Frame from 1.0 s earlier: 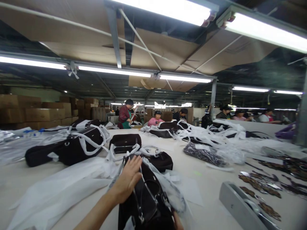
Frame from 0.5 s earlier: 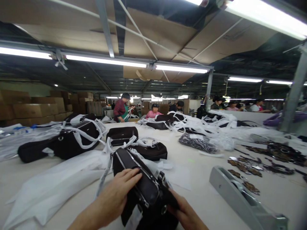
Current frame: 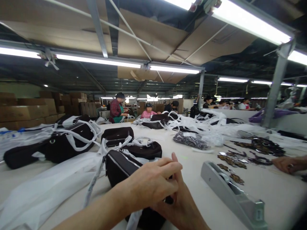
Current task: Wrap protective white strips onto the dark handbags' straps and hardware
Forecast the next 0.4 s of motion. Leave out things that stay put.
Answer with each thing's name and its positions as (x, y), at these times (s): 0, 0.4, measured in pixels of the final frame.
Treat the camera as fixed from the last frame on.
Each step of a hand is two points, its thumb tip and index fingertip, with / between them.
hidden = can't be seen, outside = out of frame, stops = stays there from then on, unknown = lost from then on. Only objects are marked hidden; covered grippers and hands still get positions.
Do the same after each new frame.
dark handbag with silver zipper: (132, 182) (140, 187)
left hand: (171, 182)/(171, 190) (158, 200)/(165, 180)
right hand: (155, 194)/(169, 159) (177, 175)/(174, 181)

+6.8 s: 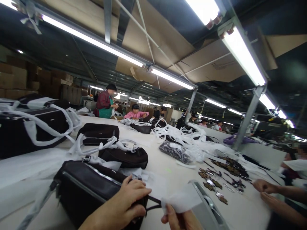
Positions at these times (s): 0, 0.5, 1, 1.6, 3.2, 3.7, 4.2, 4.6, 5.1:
dark handbag with silver zipper: (98, 195) (94, 196) (94, 196) (94, 196) hidden outside outside outside outside
white protective strip: hidden hidden (166, 214) (153, 206) hidden outside hidden hidden hidden
left hand: (142, 211)/(156, 197) (142, 210)/(153, 204) (143, 204)/(148, 211) (137, 210)/(151, 200) unknown

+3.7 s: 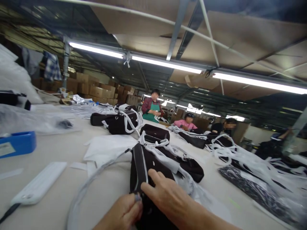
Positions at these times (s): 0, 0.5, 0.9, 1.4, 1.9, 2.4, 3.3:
dark handbag with silver zipper: (153, 182) (146, 179) (143, 180) (151, 182) (150, 182) (152, 181) (154, 178)
white protective strip: (137, 199) (122, 188) (92, 200) (91, 201) (93, 197) (95, 195) (118, 167)
left hand: (147, 193)/(137, 214) (117, 198)/(110, 205) (104, 208)/(102, 206) (110, 198)/(105, 205) (107, 190)/(105, 193) (110, 182)/(107, 187) (110, 181)/(118, 179)
right hand: (159, 201)/(147, 194) (136, 217)/(117, 172) (121, 206)/(109, 182) (116, 193)/(114, 194) (115, 189)/(112, 189) (116, 187)/(113, 188) (123, 182)/(119, 175)

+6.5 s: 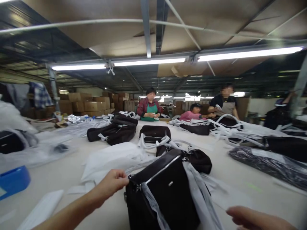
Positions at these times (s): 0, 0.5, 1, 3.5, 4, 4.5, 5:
dark handbag with silver zipper: (166, 195) (163, 195) (161, 196) hidden hidden (175, 192) (177, 184)
white protective strip: (127, 177) (128, 177) (129, 178) hidden hidden hidden (143, 171)

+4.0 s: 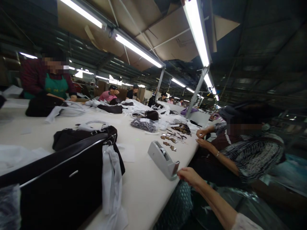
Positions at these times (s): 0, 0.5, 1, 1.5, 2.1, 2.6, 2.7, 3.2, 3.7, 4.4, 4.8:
dark handbag with silver zipper: hidden (60, 188) (60, 178) (67, 177) (70, 177) (69, 177) (69, 177) (70, 178) (69, 180) (71, 184) (70, 187)
right hand: (174, 173)/(179, 180) (45, 183)/(56, 188) outside outside outside/(4, 185) outside outside outside outside outside outside/(8, 193)

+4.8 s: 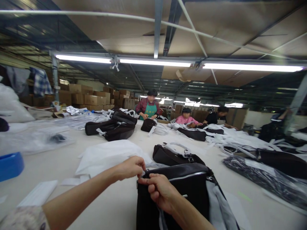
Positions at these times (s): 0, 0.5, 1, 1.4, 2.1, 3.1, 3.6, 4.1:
dark handbag with silver zipper: (178, 198) (177, 193) (173, 191) (174, 187) (177, 180) (178, 182) (175, 189) (176, 189)
white protective strip: (143, 172) (146, 169) (149, 165) (152, 165) (145, 169) (145, 168) stops
left hand: (138, 174)/(145, 173) (141, 177)/(147, 175) (139, 171)/(143, 170) (141, 172)/(146, 171) (146, 177)/(144, 181) (145, 177)/(142, 183) (140, 172)/(141, 176) (139, 173)/(139, 179)
right hand: (145, 182)/(151, 175) (153, 181)/(154, 172) (155, 167)/(155, 170) (149, 159)/(147, 160) (143, 163)/(140, 159) (144, 165)/(140, 167) (149, 175)/(147, 178) (156, 172)/(147, 163)

